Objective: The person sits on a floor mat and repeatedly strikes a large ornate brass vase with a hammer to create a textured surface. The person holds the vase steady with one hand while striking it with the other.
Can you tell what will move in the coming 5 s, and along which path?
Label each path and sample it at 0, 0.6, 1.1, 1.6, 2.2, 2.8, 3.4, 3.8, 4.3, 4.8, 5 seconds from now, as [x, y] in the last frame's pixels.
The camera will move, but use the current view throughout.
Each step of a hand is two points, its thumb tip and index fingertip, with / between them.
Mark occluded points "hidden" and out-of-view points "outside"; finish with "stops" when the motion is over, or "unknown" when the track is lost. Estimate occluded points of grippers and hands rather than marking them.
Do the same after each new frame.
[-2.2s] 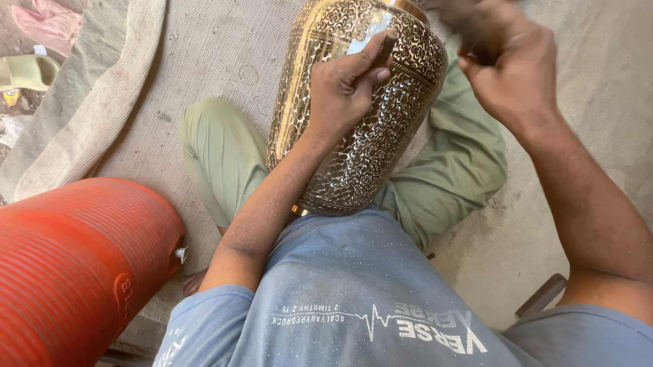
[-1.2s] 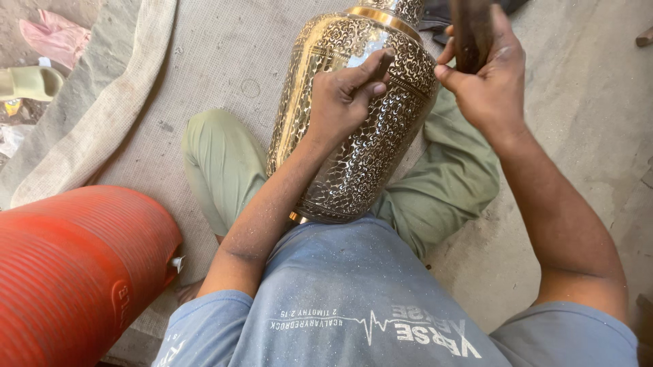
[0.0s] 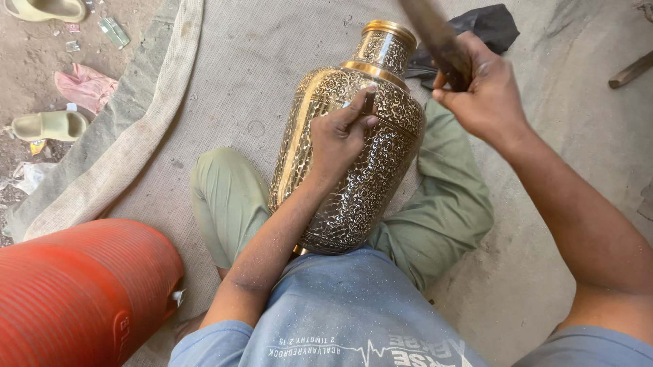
ornate brass vase: [348, 151] [356, 158] [371, 162] [379, 168] [393, 173] [387, 170] [399, 176] stops
wooden mallet stick: [439, 43] [423, 62] [419, 68] [426, 89] [446, 104] [446, 133] [442, 103] [439, 109] [454, 87] [451, 103] [460, 92]
small metal chisel: [368, 103] [370, 103] [375, 104] [381, 107] [392, 113] [388, 114] [399, 117] [402, 120] [403, 127] stops
left hand: [369, 115]/[374, 90] [375, 117]/[375, 87] [382, 118]/[383, 96] [385, 125]/[386, 93] [395, 134]/[397, 106] [392, 127]/[401, 116] [407, 129]/[420, 112] [408, 132]/[418, 112] [406, 133]/[418, 110] [409, 132]/[422, 109] [411, 131]/[420, 121]
right hand: [440, 91]/[436, 63] [445, 93]/[438, 70] [447, 103]/[434, 78] [447, 106]/[438, 74] [472, 117]/[465, 115] [433, 175]/[460, 146] [459, 129]/[456, 97] [454, 132]/[452, 106] [455, 134]/[457, 108] [460, 137]/[469, 104] [459, 137]/[466, 110]

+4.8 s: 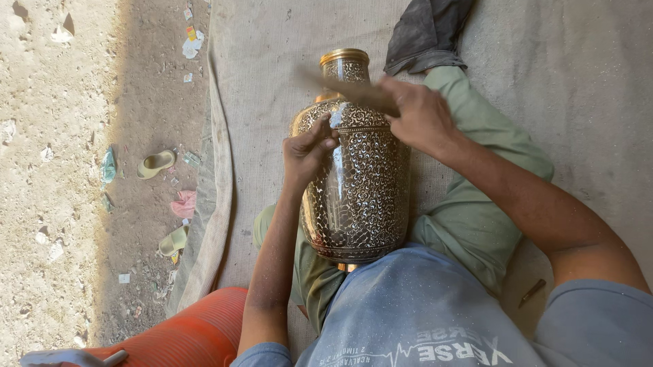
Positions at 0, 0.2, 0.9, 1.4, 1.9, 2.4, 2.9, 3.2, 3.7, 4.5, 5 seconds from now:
ornate brass vase: [351, 171] [351, 171] [347, 168] [343, 170] [337, 168] [337, 166] [342, 166] [343, 165] [345, 167] stops
wooden mallet stick: [362, 94] [361, 82] [368, 109] [374, 90] [363, 95] [357, 96] [349, 86] [339, 62] [347, 93] [341, 94] [354, 98]
small metal chisel: [330, 131] [330, 130] [327, 130] [325, 125] [321, 121] [322, 120] [317, 117] [318, 119] stops
left hand: [338, 134]/[336, 112] [339, 132]/[340, 121] [335, 131]/[338, 125] [332, 135]/[334, 123] [326, 131]/[323, 113] [328, 130]/[328, 116] [327, 128]/[323, 112] [327, 127]/[320, 110] [327, 124]/[319, 104] [331, 126]/[323, 106] [331, 126]/[328, 110]
right hand: [388, 114]/[377, 86] [385, 115]/[376, 92] [396, 121]/[385, 101] [392, 116]/[381, 93] [390, 111]/[377, 90] [390, 105]/[370, 91] [378, 93]/[363, 78] [375, 93]/[360, 78] [379, 101]/[357, 76] [361, 100]/[351, 73] [378, 116]/[374, 99]

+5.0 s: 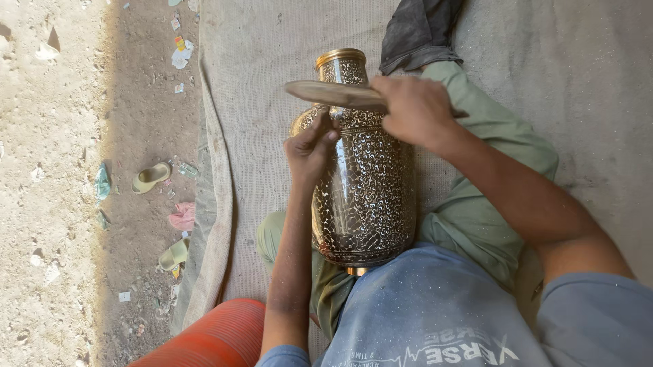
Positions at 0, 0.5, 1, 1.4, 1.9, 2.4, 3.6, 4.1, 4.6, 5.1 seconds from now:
ornate brass vase: [354, 171] [341, 160] [341, 155] [344, 155] [344, 153] [344, 152] [342, 150] [332, 155] [336, 160] [388, 178]
wooden mallet stick: [359, 97] [400, 122] [415, 105] [423, 107] [395, 127] [428, 108] [454, 125] [409, 135] [432, 107] [646, 182]
small metal chisel: [326, 122] [350, 113] [354, 115] [354, 116] [352, 118] [356, 118] [364, 129] [338, 127] [337, 133] [329, 95]
left hand: [337, 126]/[333, 110] [350, 130]/[359, 108] [350, 128]/[358, 115] [351, 129]/[359, 115] [352, 129]/[356, 125] [349, 128]/[357, 119] [355, 133]/[369, 122] [335, 138]/[342, 122] [335, 145]/[345, 122] [346, 106]/[340, 78]
right hand: [385, 114]/[380, 97] [415, 150]/[422, 120] [408, 141]/[411, 117] [408, 143]/[415, 118] [407, 145]/[413, 126] [416, 145]/[419, 122] [416, 140]/[427, 127] [404, 162]/[415, 140] [416, 146]/[428, 121] [599, 192]/[652, 191]

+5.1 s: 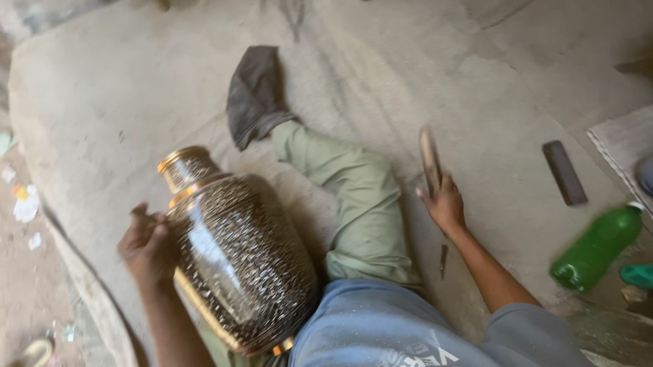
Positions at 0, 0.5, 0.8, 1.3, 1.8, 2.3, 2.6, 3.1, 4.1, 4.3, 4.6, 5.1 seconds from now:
ornate brass vase: [241, 257] [292, 211] [340, 187] [416, 157] [450, 138] [411, 159] [368, 175] [290, 218] [270, 224] [270, 224] [255, 245] [244, 251]
wooden mallet stick: [431, 166] [473, 250] [475, 248] [474, 260] [474, 260] [477, 260] [474, 261] [455, 250] [410, 269] stops
small metal chisel: [140, 214] hidden hidden hidden hidden hidden hidden hidden hidden hidden hidden [174, 184]
left hand: [162, 216]/[146, 194] [243, 157]/[228, 137] [326, 105]/[317, 84] [434, 51]/[429, 34] [466, 28]/[460, 11] [425, 53]/[419, 37] [374, 79]/[369, 64] [259, 142]/[252, 128] [216, 172]/[214, 161] [207, 173]/[207, 164] [201, 173]/[205, 166] [178, 185]/[184, 179]
right hand: [410, 186]/[439, 170] [489, 253]/[504, 243] [499, 247]/[513, 233] [505, 245]/[514, 229] [510, 244]/[518, 228] [514, 249]/[520, 229] [506, 259]/[512, 237] [476, 262]/[489, 247] [483, 216]/[494, 176] [433, 269]/[435, 237] [509, 235]/[565, 209] [470, 250]/[516, 218]

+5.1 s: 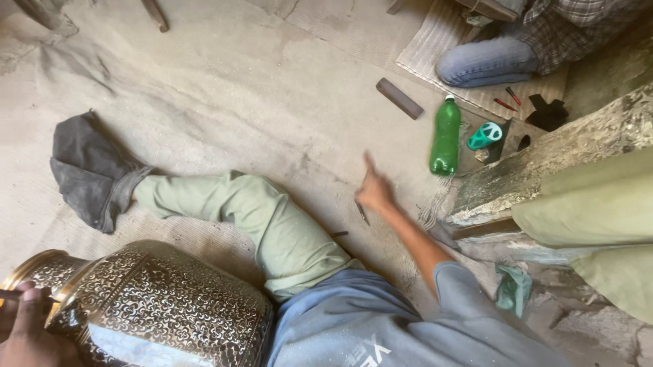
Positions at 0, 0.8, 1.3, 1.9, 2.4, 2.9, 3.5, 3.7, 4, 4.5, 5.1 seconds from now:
ornate brass vase: [158, 311] [132, 332] outside outside outside outside outside outside outside outside outside
wooden mallet stick: [338, 234] [315, 208] [296, 187] [242, 239] [251, 215] [248, 234] [260, 219] [263, 215] [246, 244] [254, 236] [244, 221]
small metal chisel: [14, 295] [11, 346] outside [98, 354] [108, 345] [109, 345] [108, 348] [110, 346] [113, 343] [115, 339] [126, 327]
left hand: [21, 292]/[26, 282] outside outside outside/[94, 342] [117, 364]/[108, 333] [116, 360]/[114, 336] [114, 363]/[114, 339] [116, 363]/[117, 344] [116, 360]/[117, 347] [118, 356]/[121, 341] [131, 348]/[128, 339]
right hand: [358, 182]/[373, 139] [307, 219]/[305, 222] [250, 226]/[241, 223] [213, 298]/[194, 271] [193, 303]/[183, 283] [200, 299]/[189, 280] [196, 302]/[187, 281] [194, 305]/[187, 284] [194, 302]/[190, 291] [203, 295]/[187, 279] [211, 279]/[193, 259]

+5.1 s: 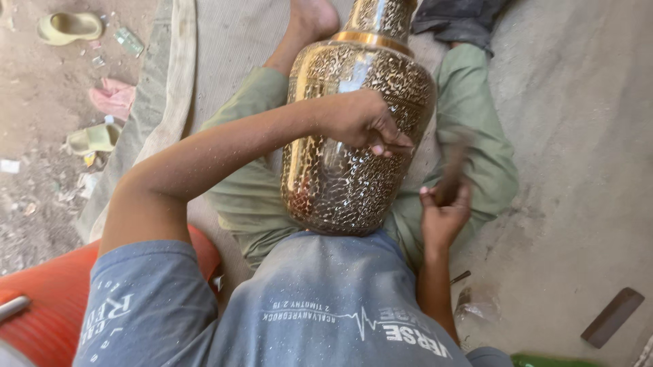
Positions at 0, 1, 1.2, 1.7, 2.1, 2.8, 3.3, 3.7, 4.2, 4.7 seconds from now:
ornate brass vase: [356, 126] [365, 127] [366, 126] [369, 126] [371, 126] [365, 123] [357, 121] [352, 131] [356, 136] [351, 134]
wooden mallet stick: [451, 175] [447, 168] [433, 170] [480, 178] [434, 169] [471, 177] [432, 169] [429, 173] [424, 171] [422, 135]
small metal chisel: [399, 150] [408, 152] [409, 146] [412, 146] [412, 146] [410, 145] [404, 145] [401, 149] [362, 116] [352, 132]
left hand: [380, 159]/[387, 154] [390, 161]/[406, 154] [394, 160]/[422, 146] [396, 157]/[424, 143] [400, 157]/[427, 145] [397, 154]/[418, 145] [391, 154]/[408, 148] [389, 156]/[408, 150] [363, 137]/[369, 100] [358, 144]/[355, 114]
right hand: [421, 190]/[446, 172] [421, 190]/[439, 177] [425, 186]/[449, 172] [421, 189]/[439, 174] [421, 189]/[437, 174] [424, 186]/[444, 178] [418, 187]/[437, 177] [415, 195]/[434, 182] [401, 200]/[438, 180] [425, 166]/[440, 143]

